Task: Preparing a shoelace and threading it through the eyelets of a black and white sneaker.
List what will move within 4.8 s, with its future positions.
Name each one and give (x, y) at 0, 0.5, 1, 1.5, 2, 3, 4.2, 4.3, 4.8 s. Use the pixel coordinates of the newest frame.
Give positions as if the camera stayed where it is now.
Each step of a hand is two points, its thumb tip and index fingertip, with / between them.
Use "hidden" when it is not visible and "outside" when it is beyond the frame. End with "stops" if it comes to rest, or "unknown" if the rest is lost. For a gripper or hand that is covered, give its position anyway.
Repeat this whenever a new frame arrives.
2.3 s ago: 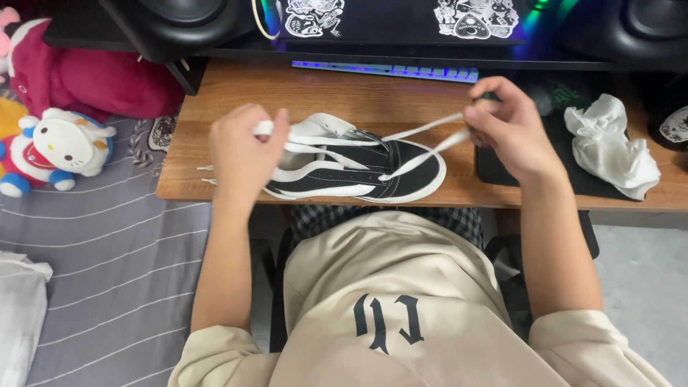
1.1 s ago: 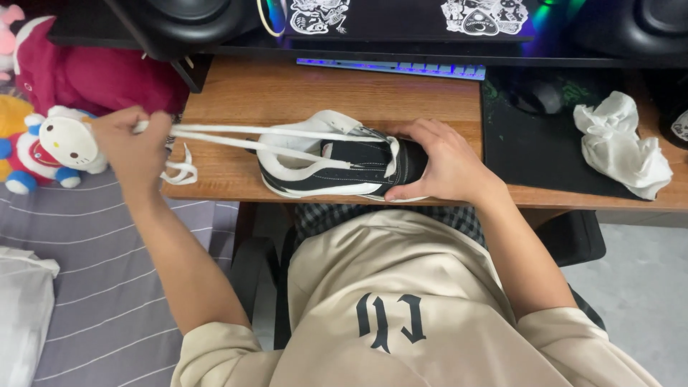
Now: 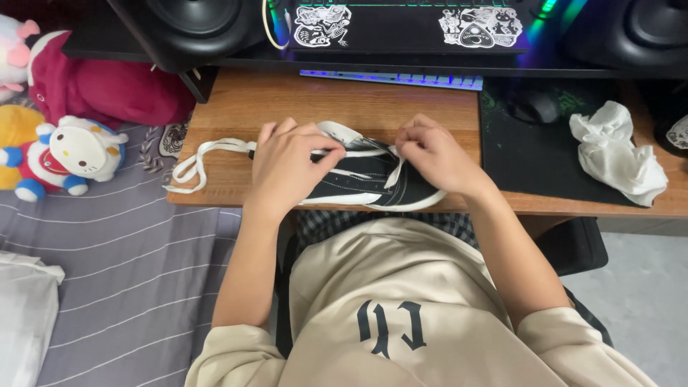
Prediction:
white shoelace: (349, 154) (346, 151) (334, 141) (347, 149) (345, 151) (276, 151) (275, 149) (275, 149) (271, 144)
left hand: (340, 153)/(338, 152) (336, 150)/(326, 152) (312, 131)/(300, 135) (335, 153)/(334, 148) (336, 152)/(324, 151) (376, 154)/(365, 152) (375, 154)/(370, 158) (376, 155)/(368, 162) (366, 156)/(357, 165)
right hand: (398, 144)/(397, 153) (403, 134)/(399, 134) (398, 163)/(391, 148) (391, 155)/(394, 155) (399, 158)/(398, 157) (394, 154)/(408, 152) (400, 155)/(400, 144) (398, 155)/(399, 146) (389, 168)/(386, 152)

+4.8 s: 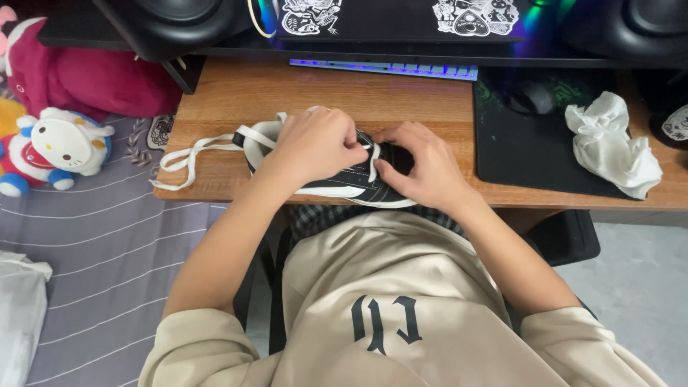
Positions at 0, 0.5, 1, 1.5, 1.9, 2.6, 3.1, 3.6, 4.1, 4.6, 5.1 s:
black and white sneaker: (340, 166) (321, 159) (312, 158) (318, 155) (317, 155) stops
white shoelace: (258, 137) (224, 135) (294, 131) (354, 78) (425, 131) (345, 131) (381, 126) (374, 144) (394, 147) (412, 137) (409, 135)
left hand: (356, 148)/(347, 158) (334, 132)/(325, 134) (288, 139)/(280, 147) (302, 136)/(284, 136) (289, 113)/(286, 109) (332, 136)/(327, 140) (345, 158)/(361, 166) (314, 186)/(323, 196) (300, 220)/(309, 229) (270, 214)/(283, 224) (254, 211)/(269, 222)
right hand: (380, 161)/(377, 144) (356, 191)/(351, 157) (322, 142)/(331, 136) (413, 34)/(416, 40) (534, 30)/(519, 58) (340, 131)/(328, 134) (406, 82)/(389, 80) (427, 101)/(424, 110) (480, 66)/(480, 63) (571, 39)/(551, 42) (547, 51)/(530, 29)

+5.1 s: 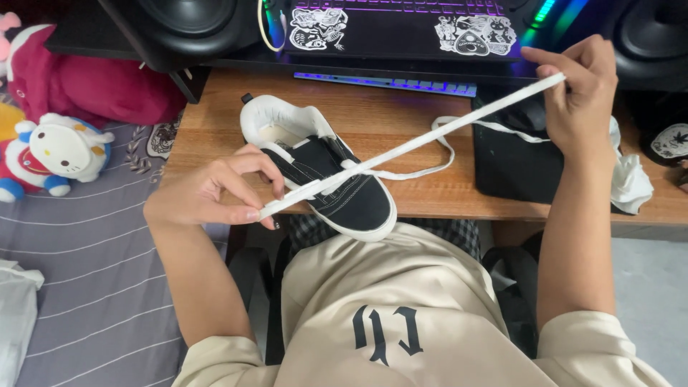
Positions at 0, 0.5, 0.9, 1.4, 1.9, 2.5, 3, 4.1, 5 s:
white shoelace: (414, 144) (411, 154) (411, 153) (405, 135) (421, 191) (368, 170) (366, 164) (361, 160) (356, 161)
left hand: (260, 216)/(273, 228) (255, 210)/(267, 219) (251, 208)/(264, 215) (255, 203)/(270, 208) (273, 182)/(283, 178) (341, 166)/(345, 170) (347, 165)/(347, 158) (339, 146)/(342, 144) (337, 146)/(317, 141)
right hand: (544, 67)/(527, 46) (548, 72)/(551, 102) (561, 76)/(546, 74) (569, 59)/(562, 43) (584, 57)/(597, 81) (359, 139)/(372, 140) (359, 130)/(367, 135) (349, 133)/(355, 138) (348, 130)/(353, 134)

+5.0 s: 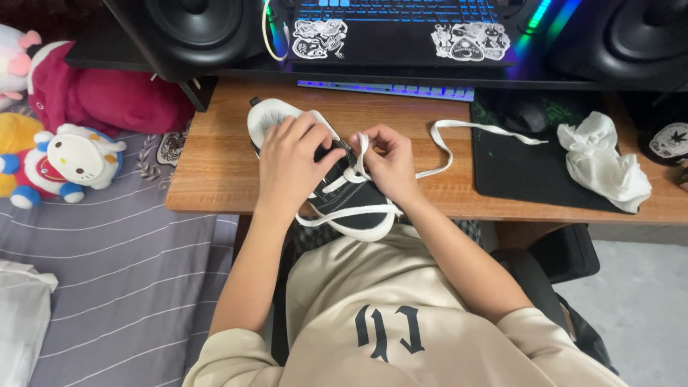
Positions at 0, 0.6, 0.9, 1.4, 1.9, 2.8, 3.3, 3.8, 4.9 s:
white shoelace: (360, 167) (359, 168) (363, 167) (372, 169) (381, 169) (373, 176) (381, 160) (377, 161) (350, 163)
left hand: (341, 152)/(322, 148) (340, 159)/(334, 162) (334, 160)/(327, 168) (330, 162)/(317, 162) (329, 160)/(318, 163) (290, 121)/(289, 142) (340, 160)/(326, 152) (331, 154)/(323, 153) (270, 113)/(273, 128)
right hand: (352, 137)/(357, 141) (345, 145)/(348, 134) (345, 144)/(344, 137) (355, 137)/(347, 143) (366, 131)/(355, 141) (376, 134)/(359, 142) (438, 119)/(427, 125) (431, 130)/(429, 114) (340, 183)/(343, 154)

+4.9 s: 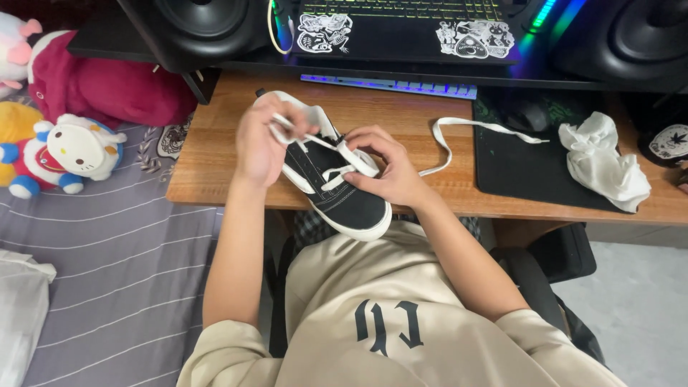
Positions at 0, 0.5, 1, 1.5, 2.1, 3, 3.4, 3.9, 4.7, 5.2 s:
white shoelace: (355, 159) (353, 161) (350, 159) (351, 155) (354, 160) (348, 163) (343, 166) (344, 169) (338, 155) (353, 156)
left hand: (276, 107)/(279, 123) (324, 148)/(320, 124) (337, 155)/(312, 151) (335, 157)/(328, 159) (337, 154)/(327, 161) (324, 144)/(320, 152) (285, 132)/(289, 147) (318, 134)/(305, 134) (256, 98)/(246, 98) (341, 150)/(335, 147)
right hand: (344, 179)/(348, 150) (344, 176)/(349, 152) (344, 174)/(351, 151) (346, 178)/(350, 151) (364, 60)/(374, 24) (350, 143)/(338, 130) (348, 150)/(352, 149) (342, 149)/(342, 145) (355, 159)/(343, 148) (366, 138)/(360, 143)

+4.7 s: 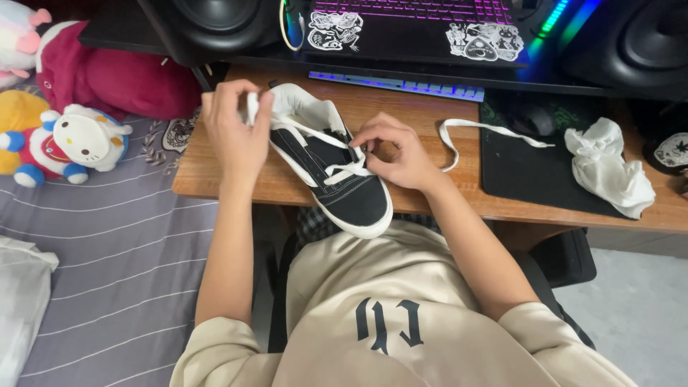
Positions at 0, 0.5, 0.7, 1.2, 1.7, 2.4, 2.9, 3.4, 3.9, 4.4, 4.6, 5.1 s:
white shoelace: (346, 151) (361, 152) (359, 153) (359, 151) (355, 145) (355, 142) (352, 143) (355, 146) (355, 148) (351, 150) (353, 149) (357, 148)
left hand: (267, 91)/(257, 91) (350, 146)/(343, 143) (347, 150)/(345, 147) (347, 152)/(344, 152) (341, 153)/(337, 166) (336, 145)/(339, 148) (342, 148)/(340, 148) (348, 153)/(343, 150) (343, 156)/(337, 156) (340, 159)/(329, 162) (340, 161)/(330, 161) (347, 148)/(343, 157)
right hand: (363, 155)/(352, 144) (375, 135)/(369, 139) (378, 137)/(376, 136) (371, 133)/(370, 128) (369, 135)/(365, 132) (366, 147)/(366, 126) (373, 136)/(362, 117) (375, 139)/(368, 121) (378, 132)/(371, 124) (370, 129)/(368, 122) (372, 132)/(370, 124) (362, 143)/(370, 121)

